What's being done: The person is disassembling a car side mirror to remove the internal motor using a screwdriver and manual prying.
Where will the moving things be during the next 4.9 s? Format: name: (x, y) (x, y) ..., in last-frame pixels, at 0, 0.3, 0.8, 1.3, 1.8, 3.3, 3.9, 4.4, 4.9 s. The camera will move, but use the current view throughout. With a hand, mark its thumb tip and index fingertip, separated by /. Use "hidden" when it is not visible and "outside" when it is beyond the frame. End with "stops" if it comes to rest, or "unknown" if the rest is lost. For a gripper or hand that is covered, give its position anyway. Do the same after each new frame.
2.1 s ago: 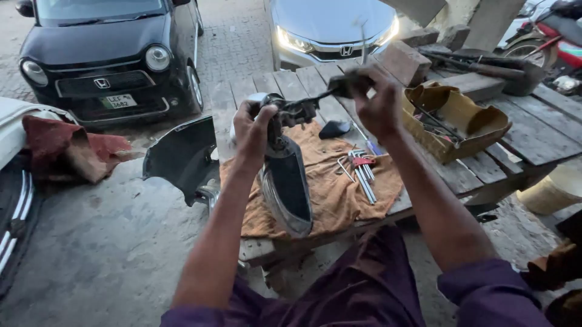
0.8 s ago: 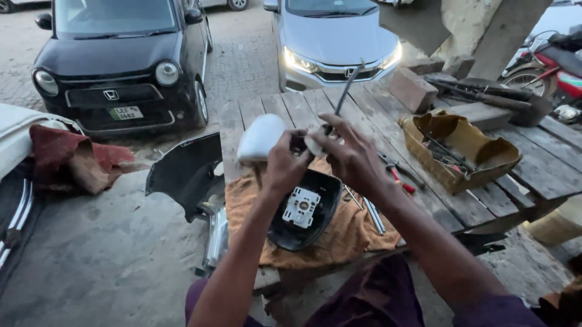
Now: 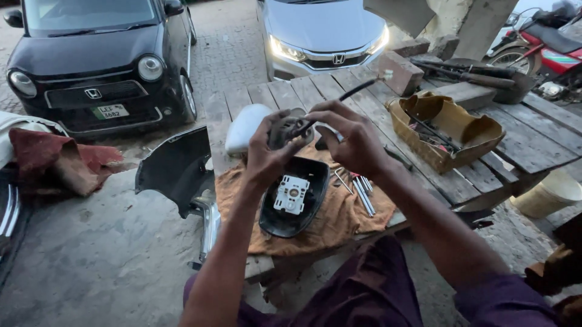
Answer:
grey triangular mirror mounting base: (291, 130) (288, 128) (289, 121) (292, 122) (293, 127) (297, 131) (293, 132) (291, 129) (304, 127)
left hand: (305, 143)/(287, 110) (301, 138)/(282, 107) (294, 141)/(282, 99) (299, 140)/(287, 101) (297, 142)/(292, 106) (311, 145)/(299, 119) (303, 145)/(294, 117) (303, 143)/(295, 116) (320, 140)/(309, 121)
right hand: (313, 127)/(302, 118) (333, 128)/(331, 111) (323, 136)/(324, 133) (303, 138)/(306, 135) (308, 138)/(306, 134) (311, 145)/(309, 142) (323, 148)/(329, 150) (325, 149)/(331, 147) (321, 147)/(317, 139)

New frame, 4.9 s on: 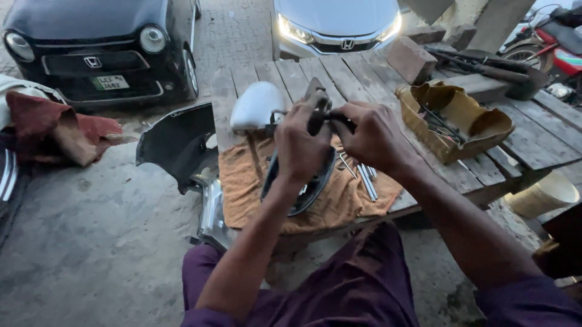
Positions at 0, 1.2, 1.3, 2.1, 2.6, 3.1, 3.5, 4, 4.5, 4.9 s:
grey triangular mirror mounting base: (316, 104) (313, 112) (317, 114) (315, 109) (316, 106) (317, 105) (316, 101) (324, 102) (326, 95) (324, 97)
left hand: (331, 119)/(322, 98) (330, 124)/(317, 96) (336, 125)/(322, 95) (332, 124)/(329, 110) (336, 119)/(328, 99) (337, 123)/(331, 102) (334, 120)/(324, 93) (341, 123)/(338, 99) (337, 118)/(324, 88) (329, 124)/(320, 99)
right hand: (331, 126)/(328, 117) (361, 120)/(365, 122) (361, 117)/(359, 125) (340, 125)/(347, 117) (343, 114)/(341, 109) (346, 116)/(345, 109) (340, 119)/(338, 108) (347, 117)/(336, 122) (343, 116)/(341, 108) (335, 122)/(335, 112)

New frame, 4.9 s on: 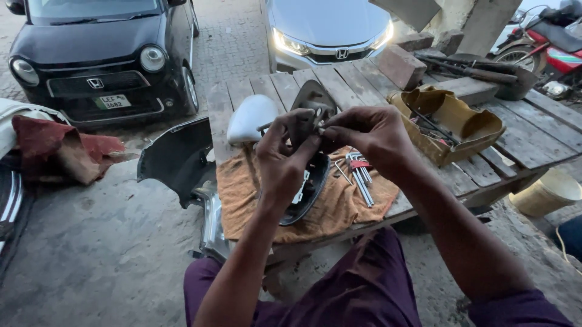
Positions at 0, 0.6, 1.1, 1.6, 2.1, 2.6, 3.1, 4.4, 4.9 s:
grey triangular mirror mounting base: (311, 110) (311, 108) (311, 111) (313, 115) (313, 111) (312, 111) (313, 106) (351, 146) (351, 146)
small black mirror folding motor: hidden hidden hidden hidden hidden hidden hidden (269, 139) (277, 122)
left hand: (317, 135)/(307, 112) (318, 131)/(309, 105) (319, 128)/(307, 106) (321, 129)/(309, 106) (318, 127)/(297, 93) (315, 131)/(294, 98) (318, 122)/(300, 87) (274, 136)/(258, 142) (276, 116)/(270, 125)
right hand: (323, 133)/(323, 124) (327, 130)/(326, 118) (335, 126)/(329, 122) (330, 129)/(327, 125) (329, 125)/(322, 125) (331, 128)/(325, 126) (335, 121)/(324, 114) (298, 152)/(306, 147) (326, 170)/(314, 146)

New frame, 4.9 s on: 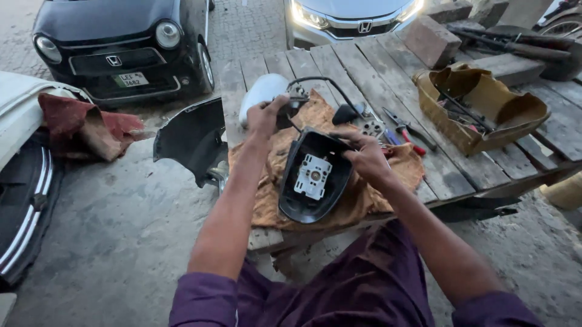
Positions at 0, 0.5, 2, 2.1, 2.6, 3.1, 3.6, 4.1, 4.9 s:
black side mirror housing with cable: (314, 176) (341, 192) stops
small black mirror folding motor: (291, 104) (273, 70) (319, 67) (322, 68) (288, 74) (315, 104) (333, 94) (326, 97) (341, 86)
left hand: (290, 97)/(283, 107) (259, 62)/(265, 76) (304, 68)/(307, 72) (311, 71)/(312, 72) (266, 74)/(285, 84) (302, 88)/(318, 101) (301, 95)/(304, 114) (277, 110)/(283, 110) (267, 117)/(270, 116)
right hand: (341, 156)/(329, 131) (362, 168)/(349, 143) (327, 107)/(323, 101) (327, 108)/(323, 100) (322, 127)/(314, 119) (332, 79)/(331, 79) (345, 88)/(348, 68) (329, 81)/(337, 74) (353, 79)/(362, 72)

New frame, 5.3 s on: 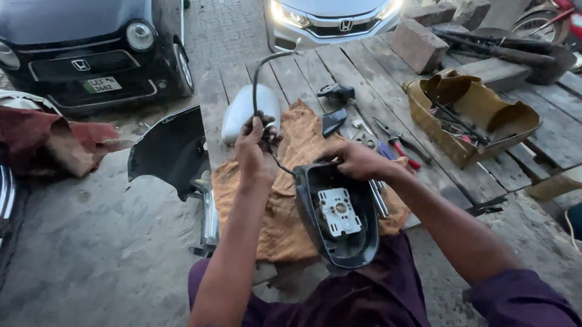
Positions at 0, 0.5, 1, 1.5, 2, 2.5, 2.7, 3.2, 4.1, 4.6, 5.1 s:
black side mirror housing with cable: (336, 213) (349, 169) (327, 157) (295, 173) (267, 156) (296, 173) (294, 172) (319, 175) (335, 165) (338, 166) (334, 161)
red-handled screwdriver: hidden hidden hidden hidden hidden hidden hidden hidden hidden (416, 117) (394, 133)
left hand: (257, 118)/(260, 115) (266, 149)/(288, 141) (230, 176)/(243, 187) (281, 168)/(267, 158) (244, 163)/(233, 151) (274, 165)/(256, 154) (275, 169)/(256, 157) (298, 171)/(287, 165) (314, 151)/(306, 153) (324, 147)/(316, 144) (302, 136)/(299, 136)
right hand: (340, 168)/(318, 164) (325, 137)/(309, 118) (310, 126)/(279, 125) (280, 147)/(266, 130) (386, 127)/(389, 123) (416, 107)/(419, 99) (459, 99)/(462, 96) (452, 124)/(453, 119) (443, 102)/(446, 93) (407, 122)/(413, 119) (391, 135)/(407, 110)

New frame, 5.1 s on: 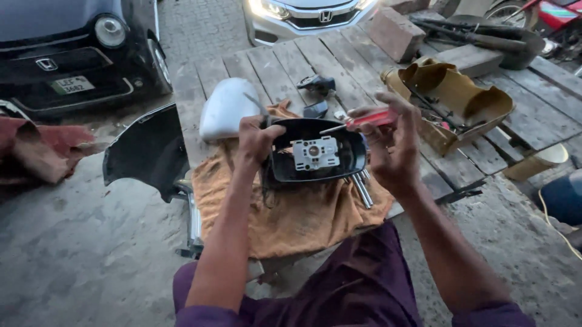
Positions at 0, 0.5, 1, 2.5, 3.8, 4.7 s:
red-handled screwdriver: (366, 121) (340, 131) (333, 131) (326, 129) (316, 125) (317, 128)
left hand: (280, 129)/(277, 129) (297, 136)/(295, 137) (292, 134)/(291, 138) (280, 133)/(284, 133) (278, 134)/(294, 123) (277, 133)/(285, 129)
right hand: (363, 123)/(378, 97) (334, 136)/(341, 116) (329, 136)/(338, 118) (327, 143)/(332, 140) (315, 130)/(324, 131) (318, 134)/(325, 138)

